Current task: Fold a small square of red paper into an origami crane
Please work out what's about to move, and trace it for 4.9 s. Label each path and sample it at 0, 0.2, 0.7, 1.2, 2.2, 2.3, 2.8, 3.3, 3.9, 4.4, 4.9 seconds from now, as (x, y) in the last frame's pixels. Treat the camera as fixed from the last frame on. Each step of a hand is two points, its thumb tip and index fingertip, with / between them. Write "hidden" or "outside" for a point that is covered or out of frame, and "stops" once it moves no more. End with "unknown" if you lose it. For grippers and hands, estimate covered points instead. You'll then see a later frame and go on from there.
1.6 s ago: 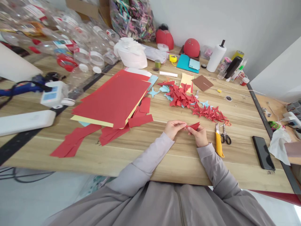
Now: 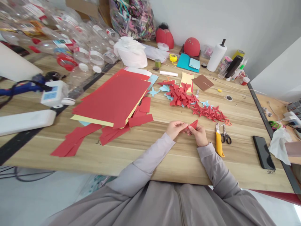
small folded red paper: (193, 125) (193, 125) (193, 124) (193, 124) (187, 124) (187, 124) (184, 129) (182, 131) (188, 125) stops
right hand: (189, 127)/(188, 129) (190, 126)/(189, 129) (190, 125)/(189, 130) (191, 125)/(190, 131) (187, 130)/(187, 130) (187, 130)/(187, 130) (185, 131)/(185, 133) (184, 133)/(184, 135) (192, 124)/(188, 128) (191, 124)/(189, 126) (191, 124)/(189, 126)

